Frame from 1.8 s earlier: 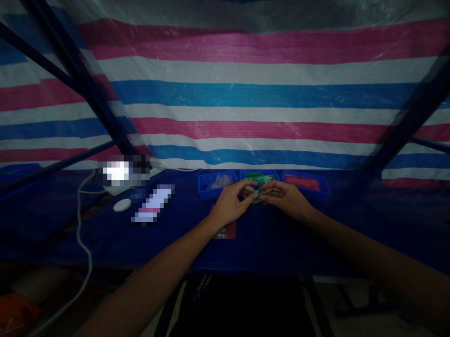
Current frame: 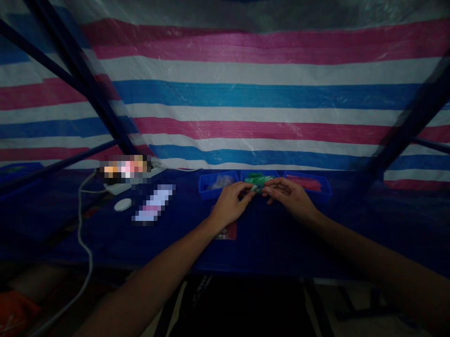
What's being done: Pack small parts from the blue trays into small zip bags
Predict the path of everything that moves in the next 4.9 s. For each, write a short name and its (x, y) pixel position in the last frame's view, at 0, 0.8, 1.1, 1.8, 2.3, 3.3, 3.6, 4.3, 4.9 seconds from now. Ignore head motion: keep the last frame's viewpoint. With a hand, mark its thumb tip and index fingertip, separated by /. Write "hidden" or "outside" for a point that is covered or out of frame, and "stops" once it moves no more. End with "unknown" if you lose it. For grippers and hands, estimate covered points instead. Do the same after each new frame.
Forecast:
small green zip bag of parts: (258, 189) (266, 179) hidden hidden hidden hidden hidden hidden hidden
pink zip bag of parts: (226, 230) (226, 230) (226, 230) (240, 221) (249, 209) (263, 200) (260, 194) stops
left hand: (257, 195)/(259, 190) (250, 200)/(252, 197) (239, 185)/(242, 184) (240, 187)/(243, 185) (260, 217)/(263, 204) (255, 195)/(258, 192) (253, 192)/(251, 186) (258, 197)/(258, 195) (256, 195)/(256, 184)
right hand: (267, 191)/(267, 185) (270, 185)/(265, 182) (261, 201)/(254, 189) (259, 243)/(247, 227) (267, 215)/(263, 216) (266, 193)/(266, 191) (264, 198)/(264, 187) (266, 194)/(267, 183) (265, 193)/(267, 185)

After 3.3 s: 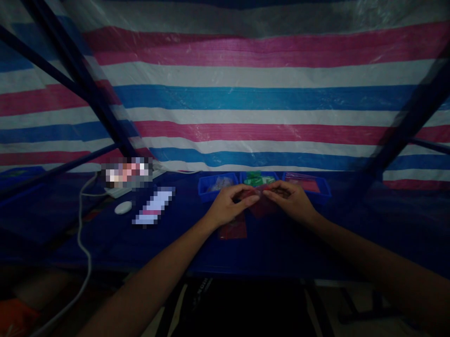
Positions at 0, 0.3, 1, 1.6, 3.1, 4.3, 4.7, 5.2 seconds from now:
pink zip bag of parts: (262, 202) (258, 196) (260, 196) (258, 197) (260, 199) (296, 180) (297, 181) hidden
left hand: (255, 197)/(257, 194) (252, 194)/(250, 188) (257, 199)/(258, 197) (255, 197)/(255, 186) (260, 207)/(259, 198) (256, 205)/(261, 191) (256, 206)/(261, 194) (256, 207)/(261, 194)
right hand: (265, 195)/(265, 192) (263, 200)/(263, 189) (265, 196)/(266, 185) (264, 195)/(266, 187) (265, 195)/(267, 193) (284, 182)/(287, 182) (296, 173)/(299, 175) (305, 168)/(312, 178)

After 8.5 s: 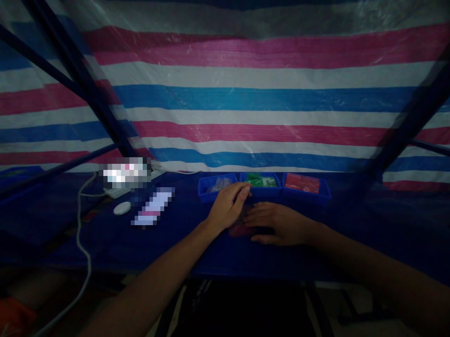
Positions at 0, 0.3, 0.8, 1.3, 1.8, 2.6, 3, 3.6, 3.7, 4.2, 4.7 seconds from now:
pink zip bag of parts: (240, 226) (250, 220) (253, 207) (259, 197) (263, 196) (255, 196) (259, 195) (296, 170) (306, 165) (294, 180) hidden
left hand: (248, 189)/(256, 191) (249, 190)/(256, 189) (265, 216)/(266, 201) (256, 198)/(256, 188) (258, 202)/(257, 191) (258, 206)/(257, 190) (258, 204)/(254, 189) (255, 200)/(254, 185) (254, 201)/(254, 187) (254, 203)/(257, 192) (254, 204)/(257, 193)
right hand: (256, 244)/(243, 230) (262, 237)/(254, 225) (268, 210)/(266, 211) (268, 194)/(269, 192) (266, 197)/(267, 195) (264, 200)/(262, 183) (267, 195)/(267, 188) (300, 166)/(297, 165) (308, 160)/(306, 159) (291, 183)/(289, 183) (294, 182)/(295, 185)

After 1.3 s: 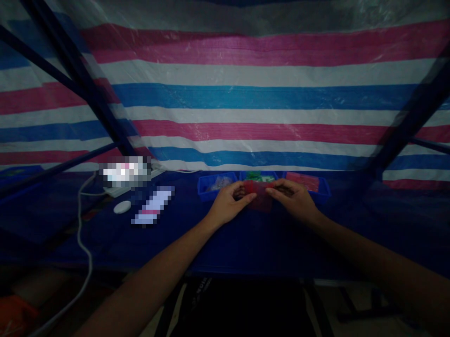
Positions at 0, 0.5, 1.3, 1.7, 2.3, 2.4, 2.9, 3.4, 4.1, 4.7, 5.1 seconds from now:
pink zip bag of parts: (259, 196) (262, 195) (254, 195) (259, 194) (295, 168) (305, 164) (293, 178) hidden hidden hidden hidden
right hand: (267, 193)/(268, 190) (265, 195)/(266, 193) (263, 198)/(262, 181) (267, 193)/(266, 187) (299, 164)/(297, 164) (308, 158)/(305, 157) (290, 182)/(288, 182) (294, 181)/(294, 183) (298, 184)/(295, 183) (300, 180)/(300, 179) (312, 195)/(310, 169)

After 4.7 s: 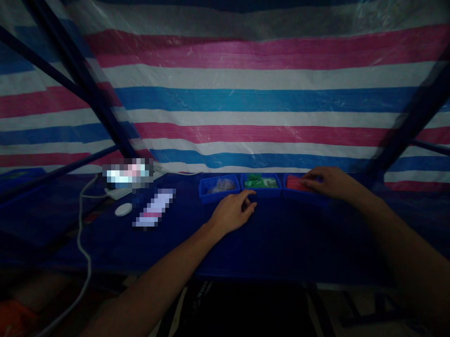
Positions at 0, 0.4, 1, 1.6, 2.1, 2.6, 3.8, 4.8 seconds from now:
blue plastic tray: (307, 187) (306, 186) (302, 169) (283, 200) (282, 200) (277, 200) (278, 196) (320, 166)
stack of pink zip bags: (302, 183) (304, 184) (298, 166) (278, 198) (275, 198) (268, 197) (264, 214) (270, 214)
left hand: (255, 205)/(258, 196) (255, 205)/(258, 196) (254, 203)/(258, 194) (260, 203)/(263, 199) (264, 212)/(268, 208) (264, 212)/(266, 207) (254, 240)/(234, 224) (268, 235)/(275, 211)
right hand: (302, 182)/(302, 181) (314, 197)/(312, 171) (306, 181)/(312, 150) (296, 212)/(284, 171) (291, 211)/(284, 165) (277, 210)/(282, 163) (273, 201)/(279, 168) (316, 159)/(342, 135)

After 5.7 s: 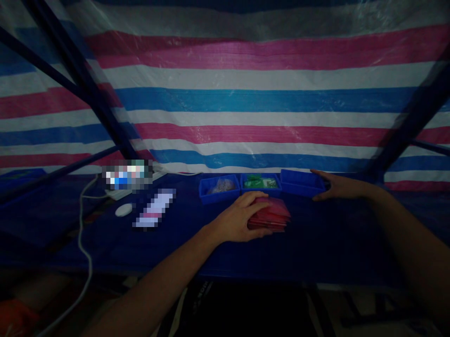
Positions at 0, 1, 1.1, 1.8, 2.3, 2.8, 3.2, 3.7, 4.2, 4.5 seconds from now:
stack of pink zip bags: (269, 214) (265, 215) (265, 215) (267, 214) (262, 217) (261, 219) (253, 218) (250, 220) (249, 221) (248, 223)
blue tray of green bags: (261, 183) (261, 183) (261, 183) (261, 183) (261, 183) (261, 183) (263, 187) (266, 188) (275, 195) (285, 197)
left hand: (272, 236)/(276, 205) (271, 228)/(271, 199) (271, 229)/(270, 196) (269, 224)/(269, 201) (270, 236)/(274, 202) (270, 239)/(275, 211) (256, 234)/(267, 214) (255, 221)/(258, 217) (243, 216)/(255, 217) (240, 211)/(250, 219)
right hand: (315, 197)/(312, 169) (275, 223)/(263, 207) (274, 225)/(263, 209) (275, 229)/(260, 207) (275, 212)/(267, 204) (274, 193)/(274, 190) (279, 198)/(280, 194) (277, 204)/(276, 177) (291, 210)/(283, 177) (304, 209)/(290, 175)

